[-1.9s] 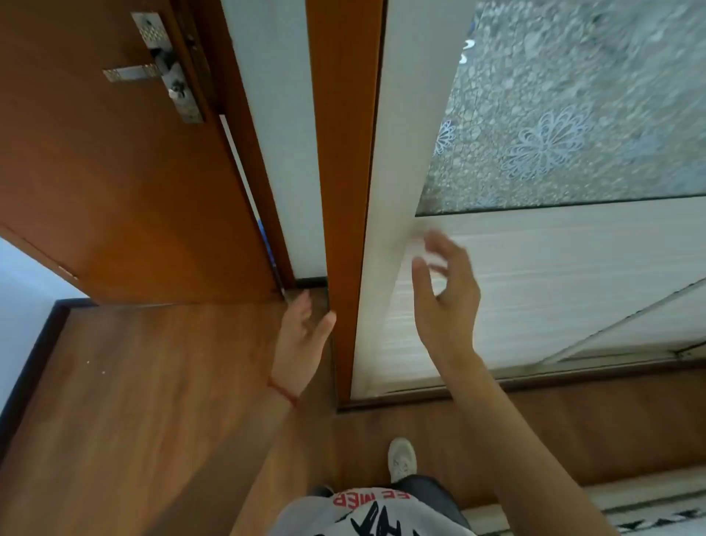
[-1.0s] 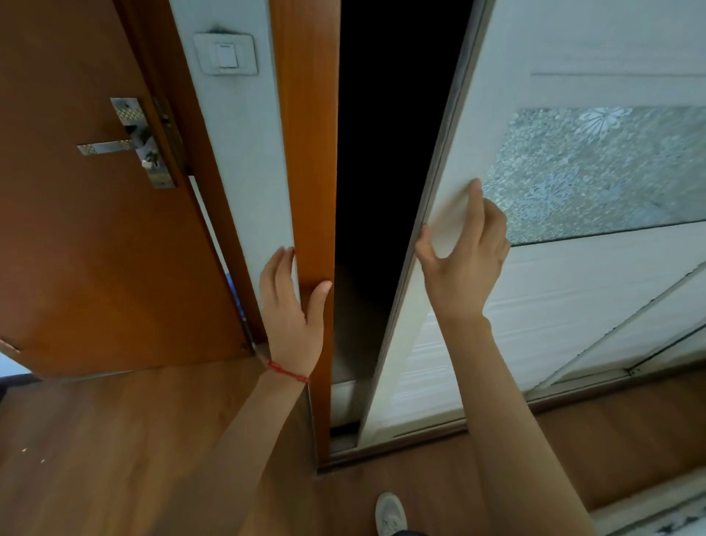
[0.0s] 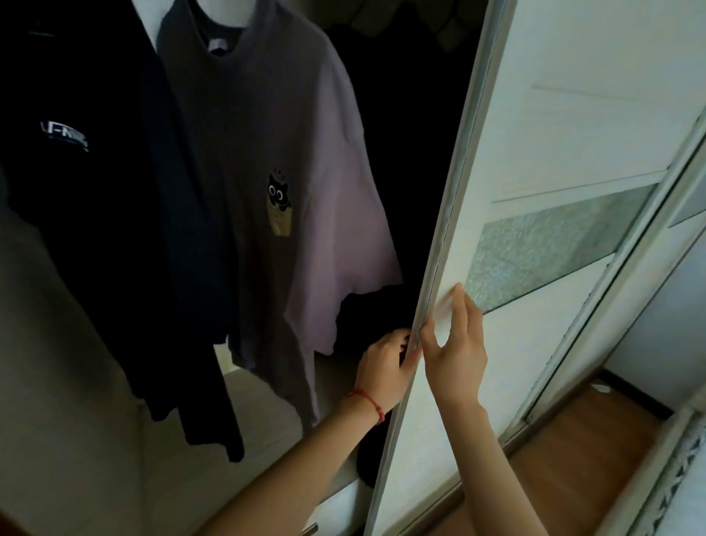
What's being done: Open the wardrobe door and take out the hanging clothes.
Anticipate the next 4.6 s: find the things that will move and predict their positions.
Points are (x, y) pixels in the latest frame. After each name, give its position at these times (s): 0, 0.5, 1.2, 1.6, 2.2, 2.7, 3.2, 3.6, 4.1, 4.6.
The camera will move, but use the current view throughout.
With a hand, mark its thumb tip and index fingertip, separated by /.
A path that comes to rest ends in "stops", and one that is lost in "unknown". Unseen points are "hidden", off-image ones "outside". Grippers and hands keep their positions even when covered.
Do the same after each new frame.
white sliding wardrobe door: (557, 243) (599, 231) (577, 251) stops
black T-shirt on blue hanger: (105, 210) (105, 210) (105, 210) (105, 210) (129, 224) (104, 220) (191, 294) (150, 426) outside hidden
gray-purple cat T-shirt on blue hanger: (292, 204) (292, 204) (292, 204) (310, 210) (285, 200) (269, 171) (303, 285) (281, 410) outside hidden
left hand: (433, 339)/(420, 336) (434, 204)/(432, 187) (340, 75)/(327, 32) (277, 40)/(274, 17) outside outside (116, 112)/(129, 127) (101, 224)/(89, 238) (147, 442)/(98, 513) unknown
right hand: (425, 314)/(453, 285) (479, 298)/(502, 270) (444, 130)/(452, 100) (277, 6)/(278, 18) (259, 8)/(271, 42) outside/(287, 21) (313, 160)/(323, 191) (330, 281)/(331, 334) outside unknown

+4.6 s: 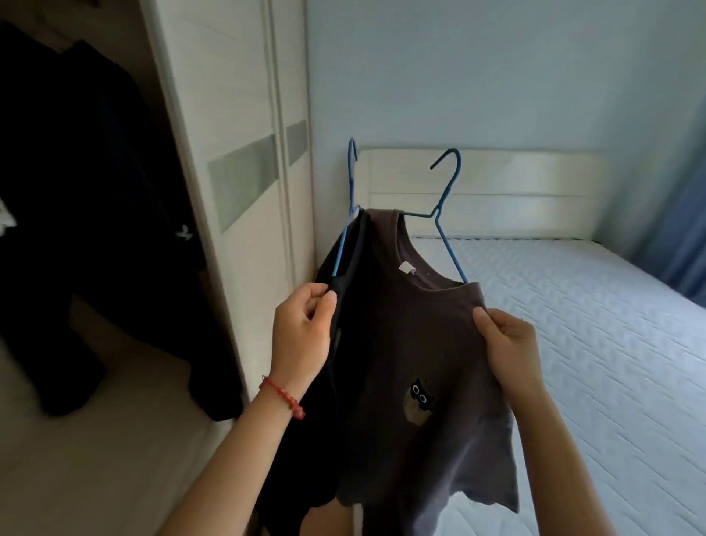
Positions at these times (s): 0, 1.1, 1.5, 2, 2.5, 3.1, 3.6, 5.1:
black T-shirt on blue hanger: (314, 409) (370, 447) (370, 447) hidden hidden hidden hidden hidden
gray-purple cat T-shirt on blue hanger: (425, 381) outside (483, 476) stops
black pants with white drawstring on hanger: (77, 243) (77, 243) (77, 243) (77, 243) (57, 92) (25, 77) (59, 67) (99, 178)
navy shorts with white print on hanger: (149, 155) (149, 155) (149, 155) (149, 155) (147, 155) (138, 141) (129, 139) (196, 240)
left hand: (332, 289)/(341, 297) (370, 473)/(369, 465) (167, 442)/(163, 442) (65, 217)/(48, 204) outside outside outside (108, 186)/(115, 182)
right hand: (473, 309)/(480, 340) (440, 468)/(439, 468) (283, 415)/(286, 411) (156, 183)/(159, 171) (76, 47)/(75, 30) (71, 47)/(79, 58) (66, 50)/(74, 60) (188, 191)/(200, 206)

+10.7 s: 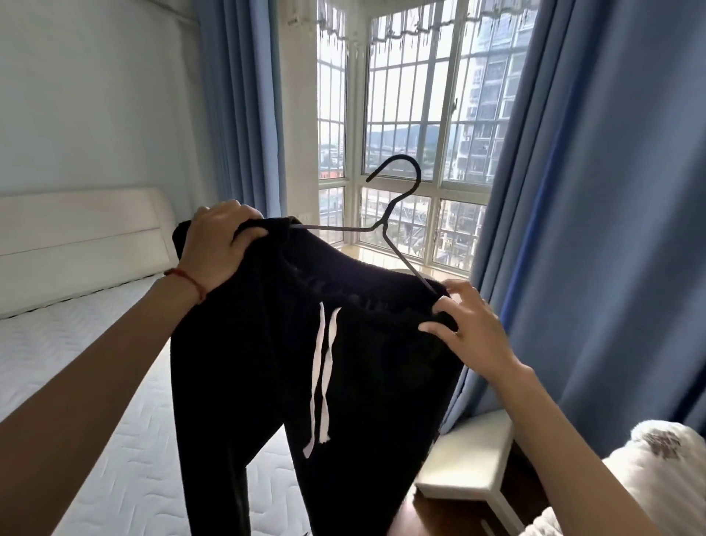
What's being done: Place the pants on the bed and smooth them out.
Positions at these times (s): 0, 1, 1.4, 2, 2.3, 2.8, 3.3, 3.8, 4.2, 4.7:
black pants with white drawstring on hanger: (303, 398) (373, 409) (341, 356) (324, 332) (319, 328) (307, 378) (308, 395) (310, 401) (311, 397) (315, 401)
left hand: (266, 222)/(260, 220) (275, 275)/(274, 273) (266, 279)/(265, 278) (255, 289)/(252, 288) (249, 297)/(246, 297) (247, 356)/(234, 354) (275, 445)/(259, 457) (292, 453)/(282, 477) (308, 456)/(306, 470) (306, 474)/(303, 490)
right hand: (418, 321)/(432, 316) (443, 257)/(446, 255) (382, 253)/(383, 253) (336, 258)/(337, 258) (322, 271)/(318, 269) (303, 328)/(303, 322) (320, 409)/(318, 410) (317, 427)/(315, 431) (322, 433)/(321, 435) (336, 429)/(342, 435)

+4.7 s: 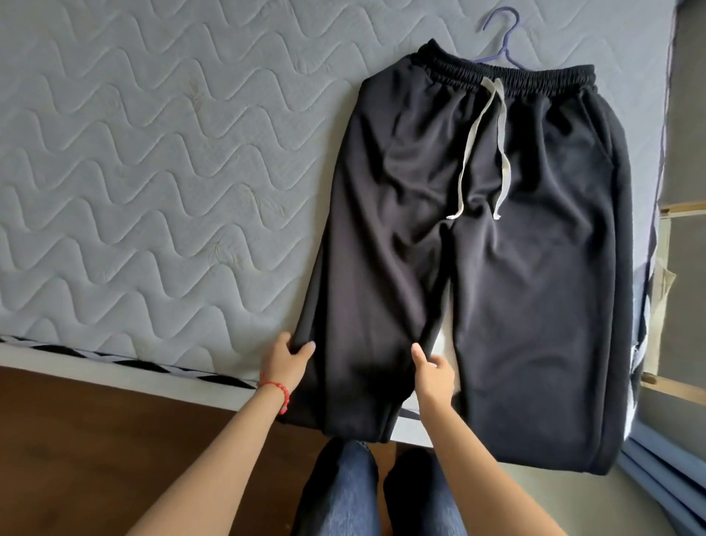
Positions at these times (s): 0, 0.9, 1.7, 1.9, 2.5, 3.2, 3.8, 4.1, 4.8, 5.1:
black pants with white drawstring on hanger: (458, 260) (453, 249) (443, 249) (444, 250) (445, 254) (427, 244) (433, 249) (435, 250) (447, 232) (447, 232)
left hand: (314, 343)/(301, 344) (320, 235)/(312, 229) (301, 152)/(300, 161) (313, 166)/(312, 178) (322, 165)/(314, 170) (414, 311)/(393, 308) (463, 342)/(446, 346) (485, 361)/(481, 375) (421, 385)/(421, 398) (245, 442)/(244, 461)
right hand: (418, 344)/(418, 356) (459, 241)/(464, 240) (486, 142)/(490, 118) (490, 143)/(492, 118) (501, 137)/(510, 110) (464, 348)/(493, 353) (572, 361)/(594, 355) (608, 370)/(616, 368) (542, 384)/(545, 362) (417, 405)/(419, 382)

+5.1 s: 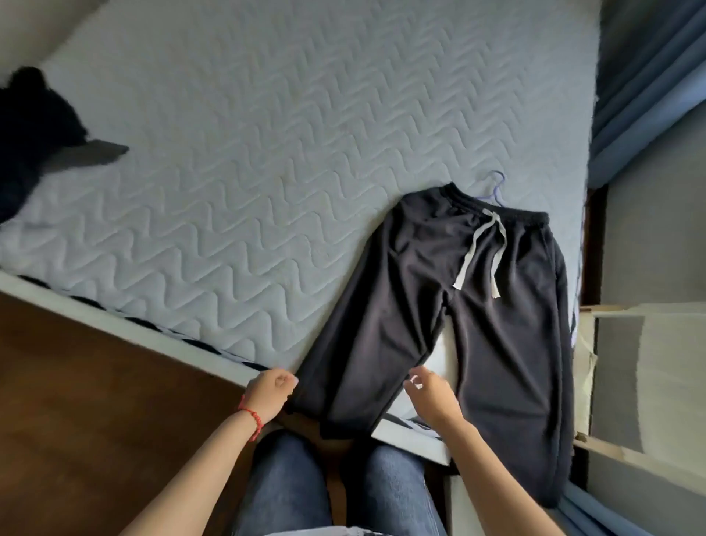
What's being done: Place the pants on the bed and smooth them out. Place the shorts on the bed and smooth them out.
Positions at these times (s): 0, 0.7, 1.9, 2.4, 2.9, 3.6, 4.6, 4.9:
navy shorts with white print on hanger: (28, 138) (28, 138) (28, 138) (28, 138) outside outside outside outside
left hand: (296, 381)/(296, 389) (8, 485)/(3, 494) outside outside outside outside outside outside
right hand: (406, 380)/(408, 372) (205, 366)/(205, 371) outside outside (23, 86)/(35, 83) outside outside outside

